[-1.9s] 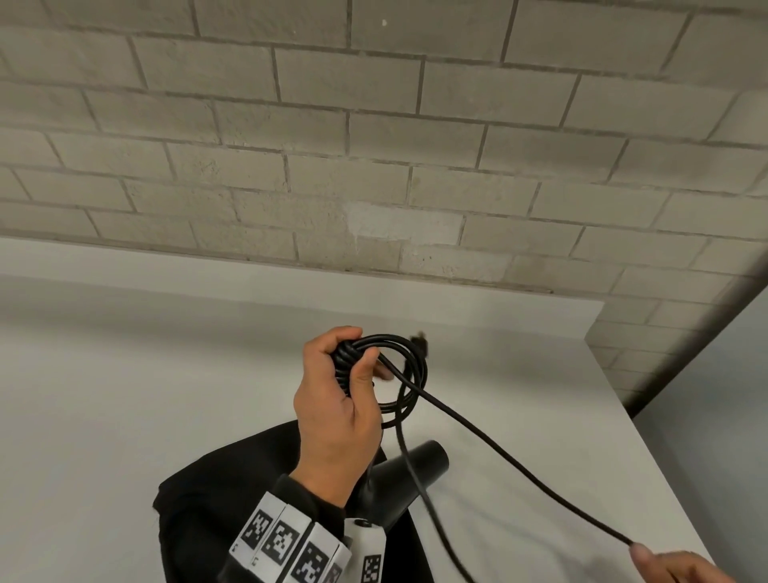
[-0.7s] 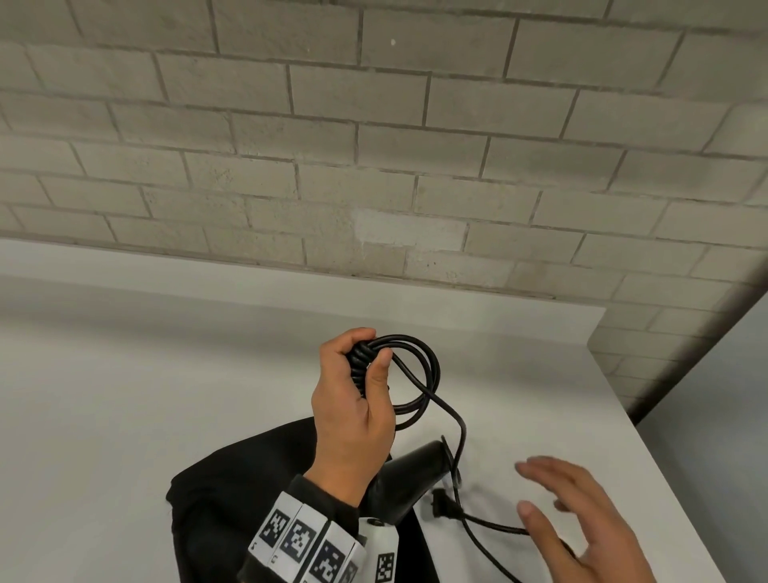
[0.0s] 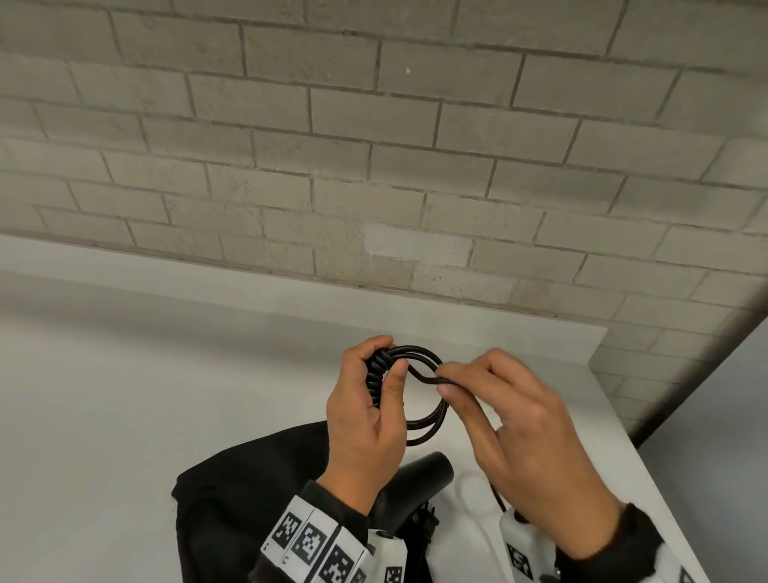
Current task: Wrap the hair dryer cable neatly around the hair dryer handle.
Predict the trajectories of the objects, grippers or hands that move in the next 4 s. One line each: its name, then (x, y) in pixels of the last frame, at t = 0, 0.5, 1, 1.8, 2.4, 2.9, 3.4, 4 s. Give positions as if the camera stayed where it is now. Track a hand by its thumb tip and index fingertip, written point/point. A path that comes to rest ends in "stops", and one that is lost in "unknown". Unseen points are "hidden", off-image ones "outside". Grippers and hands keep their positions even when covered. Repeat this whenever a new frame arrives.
black hair dryer with coiled cable: (419, 423) (445, 442) (449, 457) (435, 451) (438, 442) (437, 437) (433, 433) (427, 430)
left hand: (401, 368)/(392, 343) (448, 384)/(424, 353) (447, 388)/(433, 379) (427, 373)/(428, 370) (433, 381)/(437, 357) (430, 375)/(427, 358) (428, 382)/(426, 353) (416, 368)/(398, 343)
right hand: (446, 389)/(434, 372) (421, 341)/(410, 339) (431, 348)/(429, 345) (436, 427)/(438, 417) (444, 411)/(438, 411) (437, 407)/(457, 379) (435, 399)/(422, 426) (436, 432)/(433, 427)

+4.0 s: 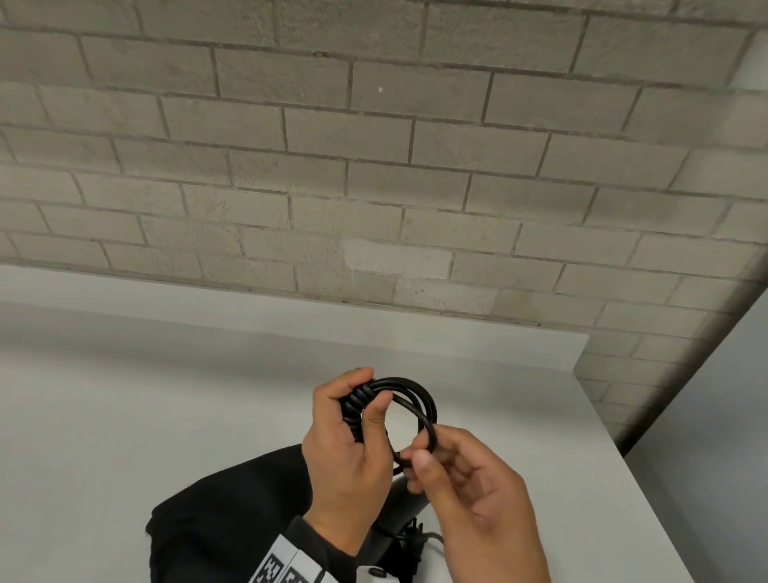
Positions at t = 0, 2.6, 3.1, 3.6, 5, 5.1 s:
black hair dryer with coiled cable: (400, 457) hidden (394, 438) (391, 438) (414, 482) (417, 487)

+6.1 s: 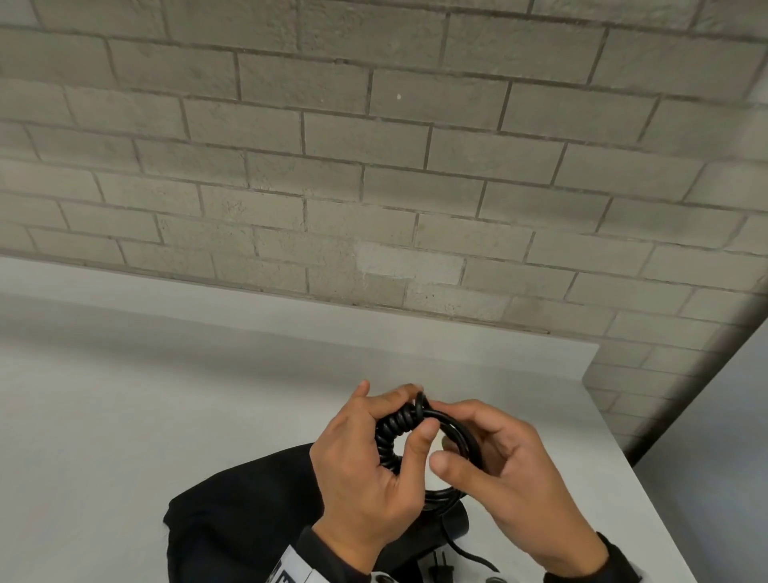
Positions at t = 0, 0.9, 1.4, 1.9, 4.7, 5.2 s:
black hair dryer with coiled cable: (437, 496) (433, 476) (434, 473) (425, 453) hidden (411, 441)
left hand: (431, 417)/(410, 394) (433, 404)/(428, 379) (433, 399)/(424, 376) (418, 393)/(409, 368) unknown
right hand: (430, 461)/(425, 417) (427, 441)/(443, 429) (447, 419)/(432, 471) (439, 465)/(427, 451) unknown

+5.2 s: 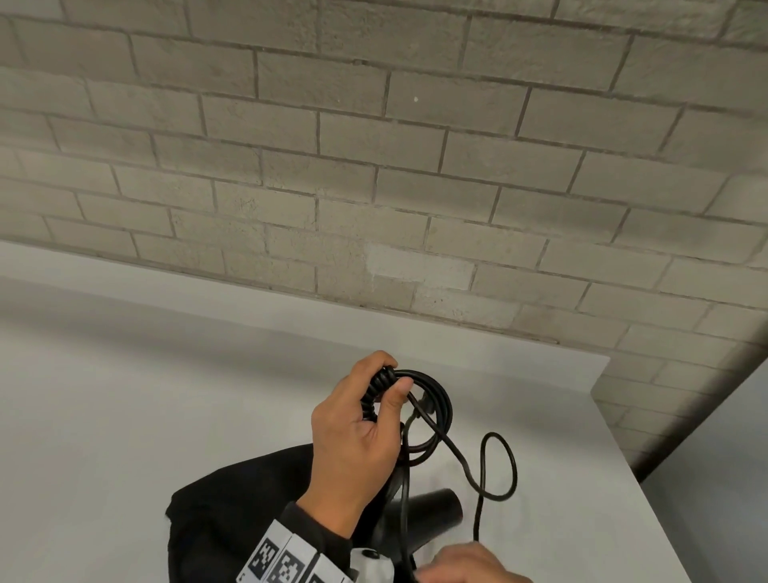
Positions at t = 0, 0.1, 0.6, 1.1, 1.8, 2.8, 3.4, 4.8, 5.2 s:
black hair dryer with coiled cable: (416, 450) (417, 449) (431, 468) (420, 455) (428, 468) (449, 513) (446, 515) (434, 477) (427, 463)
left hand: (405, 381)/(401, 369) (404, 381)/(400, 366) (424, 400)/(420, 384) (407, 387)/(405, 374) (420, 400)/(416, 385) (455, 437)/(438, 426) (437, 426)/(435, 431) (442, 414)/(433, 388) (421, 403)/(414, 376)

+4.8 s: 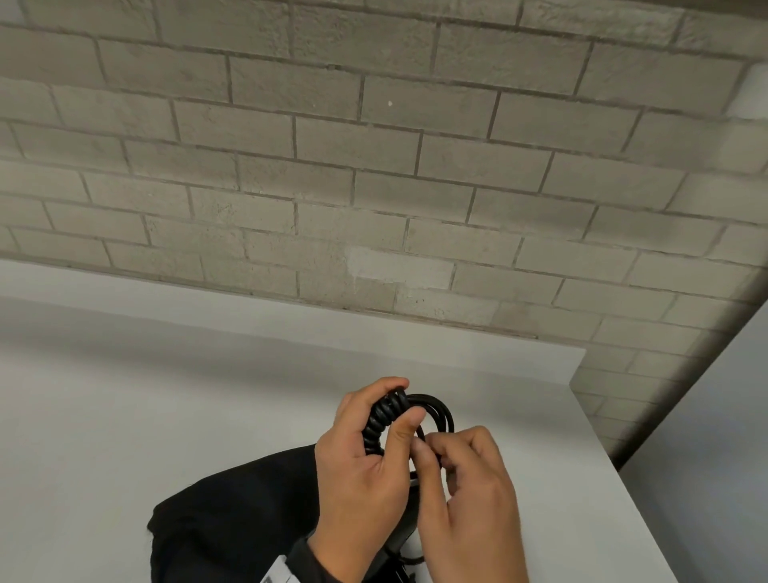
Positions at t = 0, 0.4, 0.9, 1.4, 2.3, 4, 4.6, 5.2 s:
black hair dryer with coiled cable: (414, 471) (407, 458) (420, 472) (418, 459) (405, 442) (408, 444) (413, 451) (425, 464)
left hand: (420, 409)/(411, 385) (400, 400)/(393, 374) (407, 409)/(402, 387) (408, 400)/(403, 380) (390, 385)/(385, 365) (393, 387)/(389, 369) (401, 394)/(401, 375) (444, 418)/(414, 379)
right hand: (413, 440)/(406, 462) (410, 479)/(419, 473) (491, 494)/(453, 523) (461, 554)/(447, 513) unknown

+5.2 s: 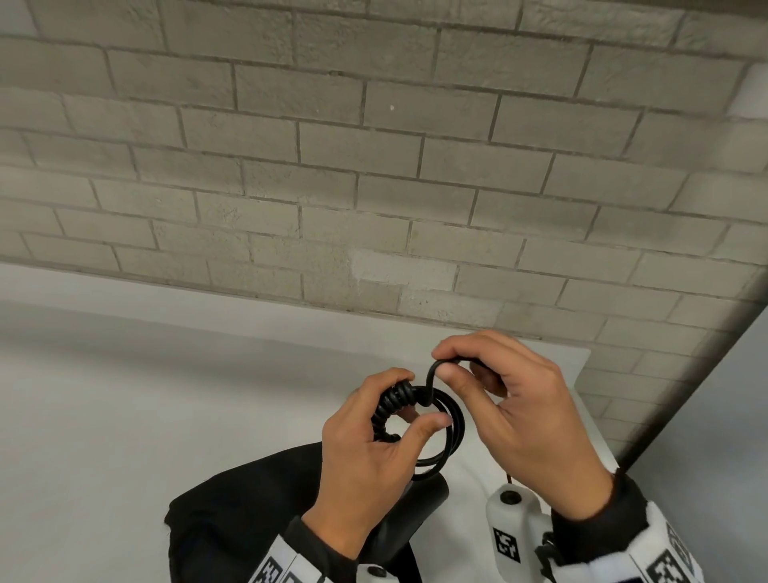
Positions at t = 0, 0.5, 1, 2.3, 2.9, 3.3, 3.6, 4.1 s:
black hair dryer with coiled cable: (428, 462) (435, 488) (432, 479) (414, 453) (412, 451) (418, 451) (414, 446) (395, 430)
left hand: (447, 417)/(417, 378) (435, 419)/(421, 395) (425, 410)/(417, 395) (414, 384)/(407, 371) (400, 387)/(396, 365) (405, 388)/(401, 371) (399, 385)/(395, 368) (367, 371)/(366, 358)
right hand: (442, 369)/(436, 358) (420, 376)/(416, 377) (427, 443)/(423, 439) (417, 421)/(404, 439) (434, 441)/(421, 445) (417, 527)/(444, 505) (436, 480)/(441, 466) outside/(469, 576)

